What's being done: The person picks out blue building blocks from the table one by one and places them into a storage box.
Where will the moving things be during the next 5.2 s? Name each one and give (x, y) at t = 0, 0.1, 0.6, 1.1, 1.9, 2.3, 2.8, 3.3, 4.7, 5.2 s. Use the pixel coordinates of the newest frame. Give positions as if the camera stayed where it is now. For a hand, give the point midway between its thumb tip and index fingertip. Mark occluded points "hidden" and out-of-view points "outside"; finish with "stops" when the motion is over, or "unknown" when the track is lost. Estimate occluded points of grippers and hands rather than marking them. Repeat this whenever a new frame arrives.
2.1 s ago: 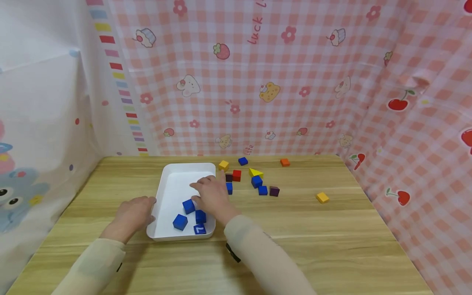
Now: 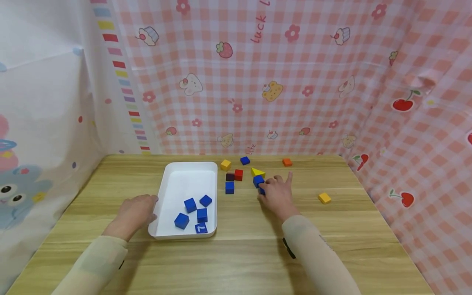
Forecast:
flat blue block: (263, 191) (262, 192) (262, 192) (261, 192) (237, 188) (218, 188) (212, 189) (206, 189) stops
right hand: (256, 189) (256, 189) (259, 189) (258, 190) (234, 185) (217, 187) (210, 188) (205, 187) (206, 182) (224, 176)

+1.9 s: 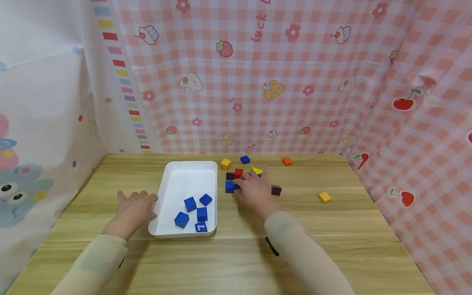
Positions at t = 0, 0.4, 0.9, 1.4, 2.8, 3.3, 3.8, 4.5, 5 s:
flat blue block: (237, 187) (218, 188) (212, 189) (206, 188) stops
right hand: (234, 184) (217, 186) (210, 187) (205, 186) (206, 181) (225, 175) (246, 169) (253, 176) (252, 181)

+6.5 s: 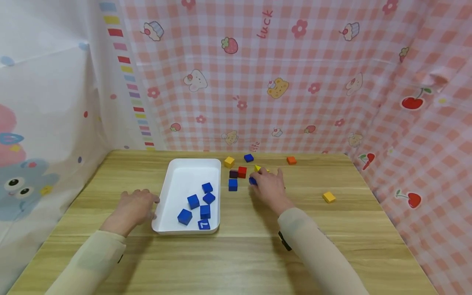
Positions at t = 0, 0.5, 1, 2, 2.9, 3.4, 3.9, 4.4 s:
blue cube block: (253, 181) (249, 181) (239, 182) (211, 200) (208, 204) (211, 209) stops
blue cube block: (205, 211) (205, 211) (205, 211) (205, 211) (201, 216) (197, 216) stops
right hand: (248, 180) (245, 180) (236, 182) (208, 199) (203, 202) (207, 194) (229, 184) (235, 179)

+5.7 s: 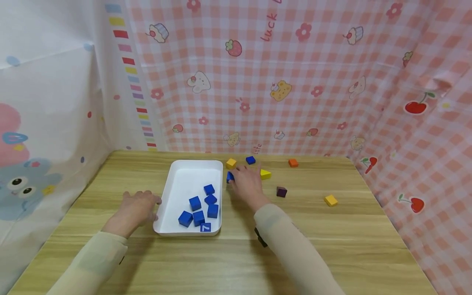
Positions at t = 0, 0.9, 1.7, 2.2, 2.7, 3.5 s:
blue cube block: (230, 177) (195, 186) (186, 196) stops
right hand: (229, 175) (195, 183) (221, 166) (247, 157) (247, 159) (247, 166)

